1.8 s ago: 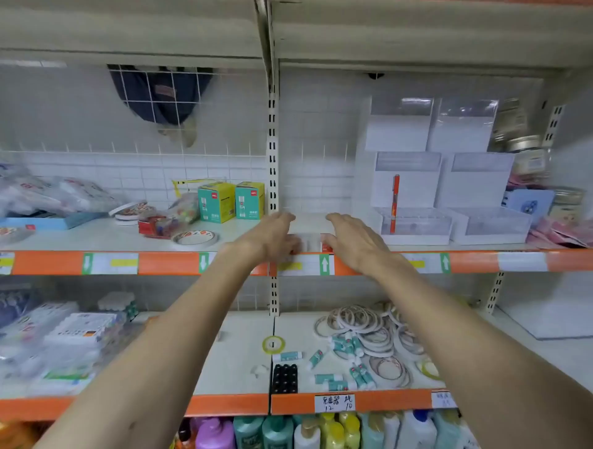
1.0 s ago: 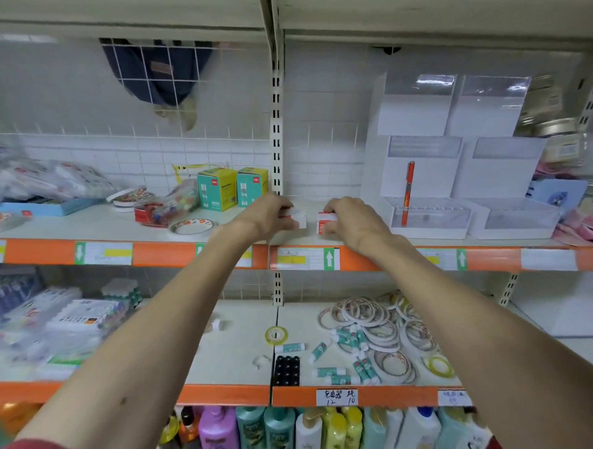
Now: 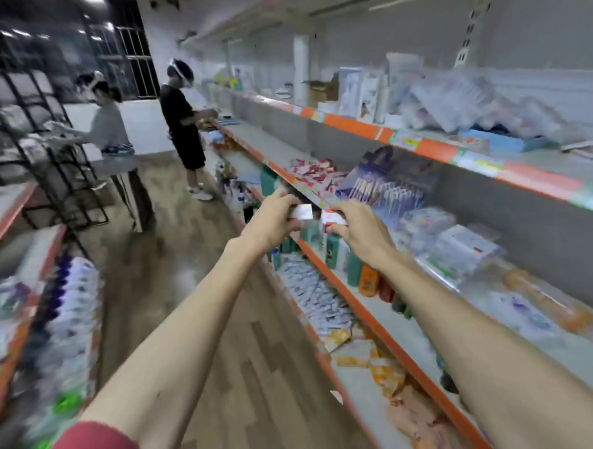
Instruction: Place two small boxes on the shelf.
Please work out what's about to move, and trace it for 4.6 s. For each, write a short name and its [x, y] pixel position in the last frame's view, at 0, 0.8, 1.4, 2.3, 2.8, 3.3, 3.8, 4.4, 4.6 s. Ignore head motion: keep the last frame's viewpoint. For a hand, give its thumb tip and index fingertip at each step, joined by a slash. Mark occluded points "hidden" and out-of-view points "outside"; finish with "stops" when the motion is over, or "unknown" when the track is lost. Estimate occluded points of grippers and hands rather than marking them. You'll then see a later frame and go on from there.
small white and red box: [301, 212] [214, 238] [208, 192] [200, 170] [201, 158] [204, 152] [199, 142] [200, 137] [201, 131]
small white and red box: [334, 218] [237, 232] [229, 194] [213, 168] [213, 157] [215, 152] [209, 140] [207, 135] [209, 129]
left hand: [305, 227]/[298, 209] [215, 242]/[213, 235] [209, 195]/[207, 190] [200, 171]/[200, 168] [201, 159]/[200, 157] [204, 153]/[204, 150] [200, 144]/[200, 141] [200, 139]/[201, 136] [201, 132]/[202, 129]
right hand: [327, 228]/[332, 212] [232, 235]/[235, 227] [225, 196]/[228, 190] [212, 168]/[213, 165] [211, 157]/[213, 155] [213, 152]/[215, 150] [207, 141]/[209, 139] [206, 135]/[207, 134] [208, 130]/[210, 129]

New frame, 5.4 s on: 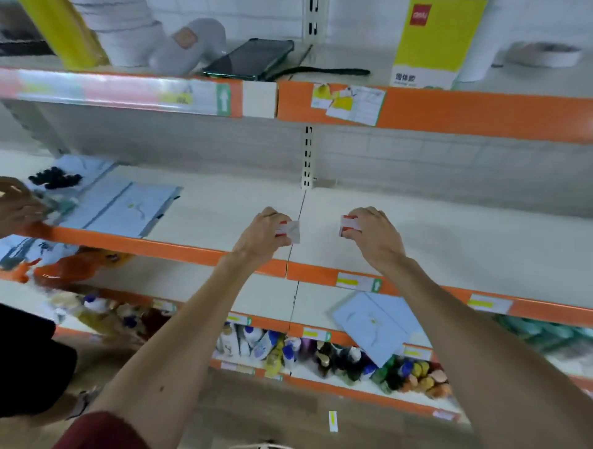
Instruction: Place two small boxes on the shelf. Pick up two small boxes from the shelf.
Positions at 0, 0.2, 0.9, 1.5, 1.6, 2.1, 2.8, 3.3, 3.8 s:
small white and red box: [289, 231] [295, 239] [317, 243] [312, 256] [312, 256] [311, 256] [309, 256] hidden hidden
small white and red box: [350, 225] [349, 240] [361, 244] [336, 259] [337, 259] [334, 259] [331, 260] hidden hidden
left hand: [288, 240]/[287, 223] [296, 245]/[298, 229] [317, 253]/[320, 237] [311, 267]/[313, 245] [311, 267]/[313, 244] [309, 265]/[314, 245] [317, 217]/[321, 209] outside outside
right hand: [349, 230]/[350, 216] [346, 242]/[351, 228] [356, 250]/[361, 236] [335, 268]/[336, 250] [336, 268]/[336, 250] [338, 268]/[333, 248] [397, 255]/[400, 245] outside outside

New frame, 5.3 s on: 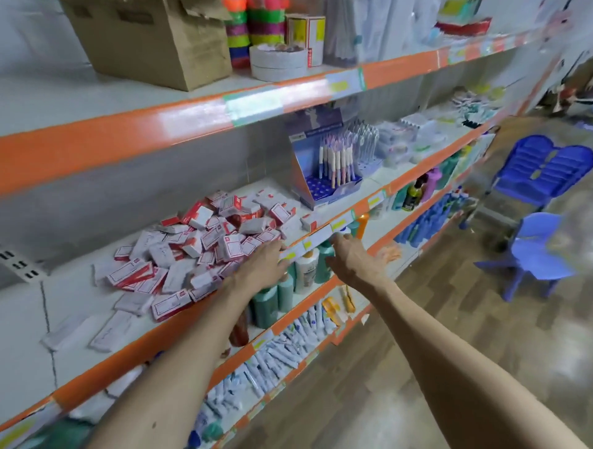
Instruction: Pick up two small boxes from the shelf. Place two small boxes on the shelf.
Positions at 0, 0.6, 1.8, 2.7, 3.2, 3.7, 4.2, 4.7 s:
small white and red box: hidden hidden [197, 275] [189, 257] [74, 347] outside hidden hidden
small red-bordered staple box: hidden hidden [229, 245] [225, 226] [131, 292] outside outside hidden
left hand: [285, 260]/[282, 246] [235, 208]/[237, 198] [209, 280]/[194, 263] [205, 265]/[183, 246] [102, 352]/[58, 339] outside unknown
right hand: [329, 256]/[333, 242] [289, 210]/[290, 198] [230, 257]/[229, 229] [221, 239]/[228, 219] [137, 305]/[135, 276] outside outside unknown

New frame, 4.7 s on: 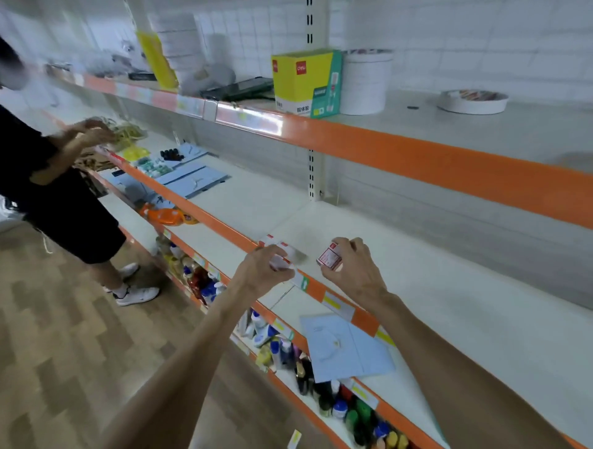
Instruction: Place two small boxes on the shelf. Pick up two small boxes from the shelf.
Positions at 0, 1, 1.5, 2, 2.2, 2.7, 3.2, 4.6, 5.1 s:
small white and red box: [281, 262] [287, 224] [280, 229] [278, 232] [279, 233] [282, 233] hidden hidden hidden
small red-bordered staple box: [330, 258] [309, 241] [306, 245] [295, 255] [294, 254] [296, 255] [294, 255] hidden hidden
left hand: [293, 271]/[288, 255] [289, 225]/[290, 218] [282, 229]/[278, 224] [268, 224]/[281, 224] [267, 226]/[282, 223] [269, 230]/[286, 225] [299, 225]/[314, 218] outside unknown
right hand: [325, 265]/[335, 241] [303, 243]/[323, 246] [299, 246]/[319, 250] [312, 263]/[307, 255] [311, 265]/[308, 254] [311, 266]/[310, 257] [332, 257]/[342, 244] unknown

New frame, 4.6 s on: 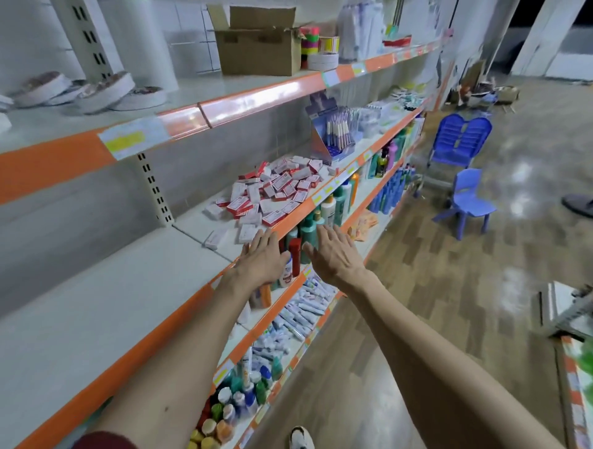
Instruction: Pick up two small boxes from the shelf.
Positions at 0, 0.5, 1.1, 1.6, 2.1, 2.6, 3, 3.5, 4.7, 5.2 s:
small white and red box: hidden hidden hidden hidden hidden hidden hidden [288, 163] [299, 159] [305, 154]
left hand: [287, 250]/[273, 229] [296, 191]/[282, 178] [278, 180]/[261, 171] [249, 192]/[233, 182] [245, 203]/[238, 196] [244, 203]/[236, 192] [227, 191]/[223, 185] [254, 180]/[249, 172] [257, 173]/[250, 166] [266, 173]/[271, 162]
right hand: [305, 242]/[319, 230] [315, 181]/[323, 167] [301, 162]/[297, 155] [286, 173]/[274, 167] [276, 185]/[270, 174] [270, 185]/[268, 175] [268, 174]/[271, 168] [286, 164]/[291, 157] [297, 160]/[301, 155] [301, 155]/[307, 151]

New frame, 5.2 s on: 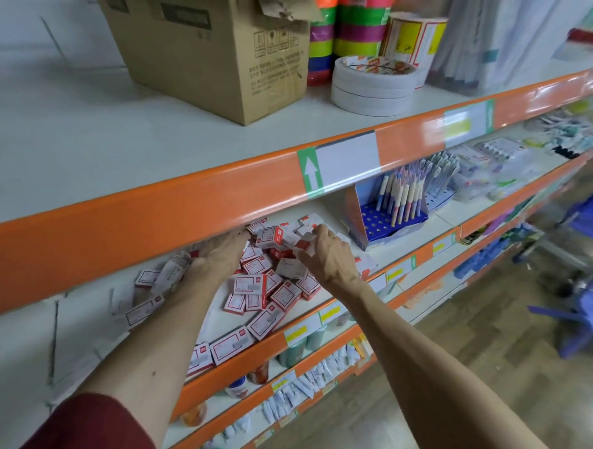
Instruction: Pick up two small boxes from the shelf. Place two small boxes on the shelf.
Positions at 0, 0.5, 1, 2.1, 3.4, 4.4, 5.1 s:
small white and red box: hidden [239, 247] outside hidden hidden hidden outside
small white and red box: [305, 244] [289, 245] [130, 328] hidden outside outside outside
left hand: [229, 255]/[250, 233] [248, 265]/[249, 229] [17, 402]/outside unknown
right hand: [294, 248]/[313, 238] [278, 249]/[297, 237] [126, 336]/[146, 305] unknown

